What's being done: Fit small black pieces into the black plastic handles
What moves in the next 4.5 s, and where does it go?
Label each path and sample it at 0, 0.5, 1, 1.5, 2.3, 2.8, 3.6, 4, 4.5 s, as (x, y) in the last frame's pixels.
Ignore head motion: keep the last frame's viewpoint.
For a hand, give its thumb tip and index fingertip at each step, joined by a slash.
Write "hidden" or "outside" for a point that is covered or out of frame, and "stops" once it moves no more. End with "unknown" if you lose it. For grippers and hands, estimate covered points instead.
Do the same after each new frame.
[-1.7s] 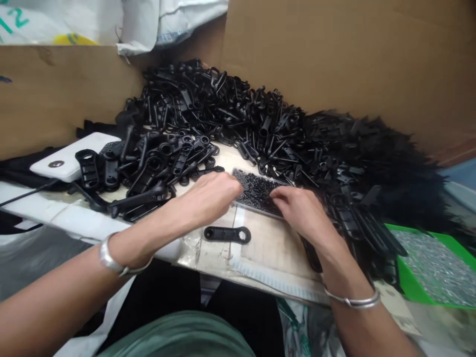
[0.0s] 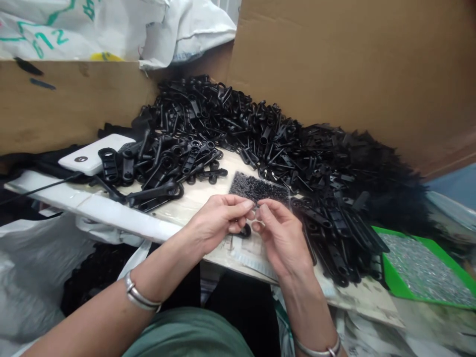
black plastic handle: (239, 230) (239, 230) (234, 230) (230, 231) (232, 236) (232, 235) (231, 235) (231, 236) (238, 237)
small black piece: (256, 207) (255, 212) (256, 216) (255, 227) (242, 234) hidden hidden hidden hidden
left hand: (259, 205)/(254, 213) (258, 211)/(257, 215) (258, 218)/(261, 219) (226, 235)/(232, 224) (221, 244)/(231, 236) (220, 245)/(233, 238) (221, 244)/(229, 246) (225, 243)/(229, 243) (231, 250)/(235, 251)
right hand: (259, 205)/(260, 204) (258, 207)/(256, 211) (258, 217)/(255, 214) (257, 229)/(255, 231) (245, 239)/(243, 242) (246, 236)/(245, 250) (251, 239)/(243, 246) (245, 234)/(242, 242) (248, 236)/(252, 223)

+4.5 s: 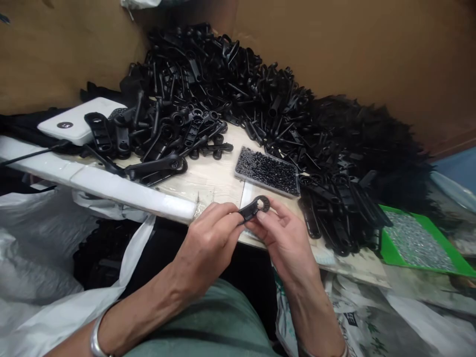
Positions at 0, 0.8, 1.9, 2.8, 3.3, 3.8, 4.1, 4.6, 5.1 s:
black plastic handle: (250, 210) (257, 212) (402, 193) (369, 195) hidden hidden hidden hidden hidden
black plastic handle: (155, 168) (155, 168) hidden hidden (177, 161) (176, 177) (205, 195) (229, 212) (222, 219)
clear tray of small black pieces: (268, 172) (268, 172) (268, 172) (268, 172) (268, 169) (256, 170) (247, 168) (252, 171) (252, 171)
right hand: (259, 210)/(261, 197) (259, 212)/(259, 206) (407, 187)/(389, 171) (374, 185)/(364, 179) (288, 195)/(287, 156) (271, 195)/(264, 154) (259, 196)/(253, 153) (273, 184)/(266, 175) (229, 194)/(222, 200)

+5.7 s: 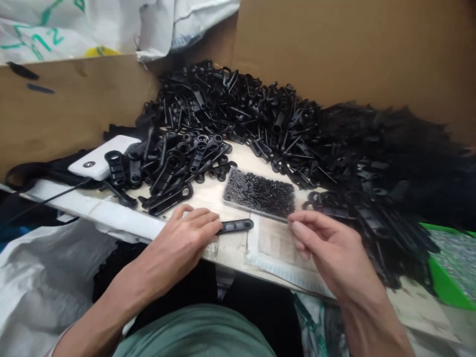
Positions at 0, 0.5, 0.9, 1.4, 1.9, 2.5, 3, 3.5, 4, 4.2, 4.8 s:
black plastic handle: (233, 227) (239, 224) (238, 223) (239, 223) (242, 223) (242, 223) (242, 223) (242, 223) (235, 225) (246, 227) (267, 260)
small black piece: hidden hidden hidden (273, 197) (251, 242) (252, 245) (250, 249) (244, 263) (261, 258) (276, 253) (304, 257)
left hand: (211, 231)/(226, 227) (248, 244)/(263, 243) (245, 238)/(245, 228) (248, 235)/(244, 228) (253, 243)/(246, 229) (252, 247)/(249, 232) (253, 253)/(251, 243) (243, 268)/(247, 260) (219, 232)/(225, 220) (236, 248)/(237, 229) (256, 243)/(257, 247)
right hand: (289, 224)/(287, 220) (258, 234)/(257, 255) (276, 198)/(270, 200) (279, 202)/(272, 201) (256, 242)/(253, 243) (259, 248)/(251, 248) (256, 260)/(253, 256) (252, 263)/(249, 273) (267, 258)/(264, 263) (279, 256)/(277, 256) (305, 261)/(307, 260)

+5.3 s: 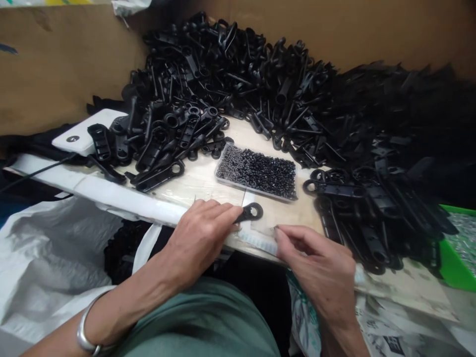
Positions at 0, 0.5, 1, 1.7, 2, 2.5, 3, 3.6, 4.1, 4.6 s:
black plastic handle: (248, 213) (245, 216) (247, 215) (249, 215) (249, 217) (246, 214) (254, 212) (253, 209) (257, 211) (316, 172)
black plastic handle: (160, 177) (160, 177) (160, 177) (160, 177) (160, 177) (160, 177) (160, 177) (160, 177) (160, 177) (177, 165)
small black piece: (277, 228) (256, 214) hidden hidden hidden hidden hidden hidden hidden hidden
left hand: (233, 225)/(242, 215) (230, 225)/(242, 212) (230, 224)/(243, 212) (229, 221)/(242, 213) (231, 220)/(242, 212) (231, 221)/(239, 208) (237, 225)/(246, 210) (242, 225)/(250, 206) (247, 229)/(253, 199) (179, 158)/(178, 159)
right hand: (280, 231)/(277, 234) (262, 220)/(256, 226) (257, 222)/(256, 233) (257, 217)/(259, 228) (260, 220)/(255, 231) (258, 210)/(258, 213) (250, 208)/(258, 197) (255, 203)/(260, 188) (282, 197)/(284, 172) (323, 154)/(308, 144)

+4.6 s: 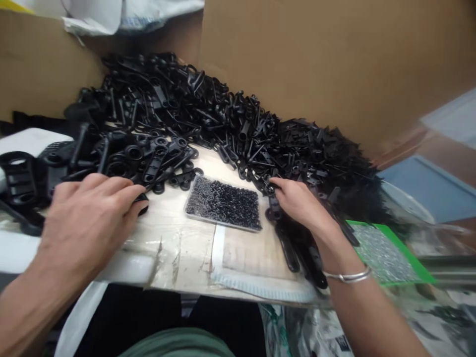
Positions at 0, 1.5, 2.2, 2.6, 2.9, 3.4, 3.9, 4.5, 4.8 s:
black plastic handle: (140, 205) (184, 248) (193, 255) (198, 259) (194, 258) stops
small black piece: hidden hidden hidden hidden (240, 211) (251, 207) (270, 209) (223, 224) (221, 228)
left hand: (144, 201)/(142, 199) (196, 256)/(189, 249) (185, 259)/(196, 251) (192, 262)/(200, 256) (201, 227)/(197, 235) (202, 203)/(201, 215) (200, 200)/(198, 212) (222, 226)/(212, 219) (222, 232)/(213, 225)
right hand: (278, 190)/(266, 180) (241, 224)/(235, 217) (239, 211)/(237, 213) (238, 210)/(233, 213) (243, 211)/(240, 214) (253, 206)/(252, 204) (271, 210)/(271, 206) (227, 229)/(227, 224) (226, 231)/(227, 226)

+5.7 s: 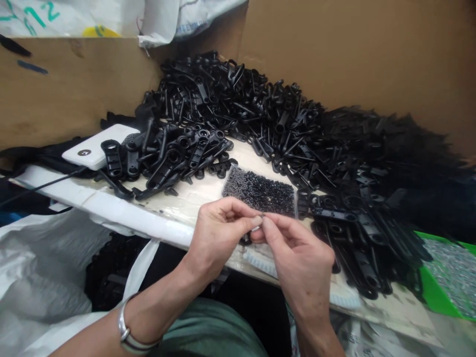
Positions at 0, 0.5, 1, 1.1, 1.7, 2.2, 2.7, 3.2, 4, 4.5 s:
black plastic handle: (245, 239) (235, 234) (249, 243) (248, 243) (247, 242) (247, 241) (248, 240) (249, 240) (253, 238) (246, 239)
small black piece: (263, 217) (263, 234) (261, 245) (259, 245) hidden hidden hidden hidden hidden hidden
left hand: (266, 220)/(258, 218) (231, 231)/(241, 220) (236, 246)/(243, 242) (238, 246)/(244, 242) (234, 245)/(243, 242) (235, 245)/(242, 246) (234, 248)/(241, 251) (230, 246)/(238, 255) (237, 260)/(243, 258) (234, 248)/(248, 249)
right hand: (265, 222)/(262, 217) (265, 236)/(263, 238) (267, 247)/(262, 250) (265, 248)/(261, 252) (257, 249)/(255, 261) (257, 244)/(259, 261) (258, 245)/(259, 261) (256, 241)/(265, 259) (258, 244)/(260, 261) (258, 242)/(261, 260)

